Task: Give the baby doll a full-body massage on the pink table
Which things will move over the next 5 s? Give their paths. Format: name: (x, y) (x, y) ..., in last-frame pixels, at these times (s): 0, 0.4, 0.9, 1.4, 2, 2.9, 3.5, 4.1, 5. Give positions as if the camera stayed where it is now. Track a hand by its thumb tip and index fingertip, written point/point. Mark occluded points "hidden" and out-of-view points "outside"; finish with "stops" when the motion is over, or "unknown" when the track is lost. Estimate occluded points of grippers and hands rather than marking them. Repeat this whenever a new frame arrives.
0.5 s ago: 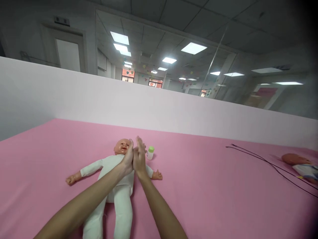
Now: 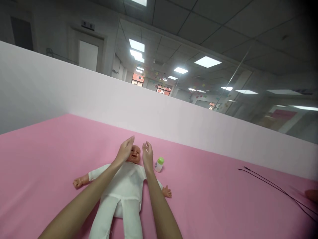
left hand: (135, 137)/(136, 143) (134, 146)/(132, 146) (133, 147)/(131, 146) (131, 146)/(131, 147) (130, 160)/(133, 147) (133, 149)/(133, 146) (130, 168)/(131, 163) (91, 178)/(88, 173) (111, 170)/(114, 165)
right hand: (145, 142)/(145, 140) (137, 150)/(138, 148) (139, 150)/(138, 149) (141, 150)/(138, 149) (137, 160)/(138, 148) (139, 153)/(137, 149) (150, 180)/(148, 179) (162, 193)/(169, 192) (148, 181)/(148, 173)

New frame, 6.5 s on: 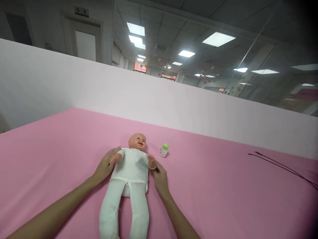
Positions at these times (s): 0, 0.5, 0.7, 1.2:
left hand: (117, 156)/(121, 147) (117, 158)/(124, 155) (118, 158)/(124, 154) (114, 155)/(119, 152)

